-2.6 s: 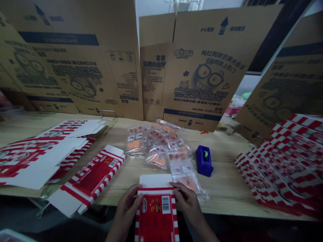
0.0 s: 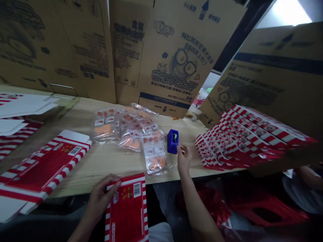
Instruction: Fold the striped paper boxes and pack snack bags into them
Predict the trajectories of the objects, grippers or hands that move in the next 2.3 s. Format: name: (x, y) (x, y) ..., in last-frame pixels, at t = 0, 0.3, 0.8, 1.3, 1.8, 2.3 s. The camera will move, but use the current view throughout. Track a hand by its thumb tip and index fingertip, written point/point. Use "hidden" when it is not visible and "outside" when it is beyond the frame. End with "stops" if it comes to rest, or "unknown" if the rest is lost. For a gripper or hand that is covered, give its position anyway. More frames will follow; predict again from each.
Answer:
red and white striped paper box: (127, 212) (127, 205) (127, 206) (129, 214) (125, 219) (127, 217)
small piece of clear tape: hidden hidden hidden (152, 158) (125, 181) hidden
left hand: (120, 182)/(121, 184) (121, 181)/(121, 183) (121, 181)/(121, 182) (124, 181)/(124, 185) (121, 183)/(121, 188) (121, 189)/(122, 188)

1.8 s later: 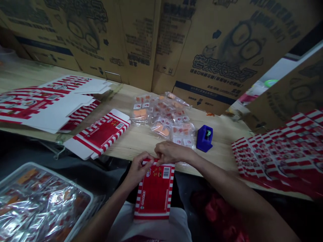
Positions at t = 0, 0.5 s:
right hand: (157, 165)/(161, 160) (159, 156)/(163, 159)

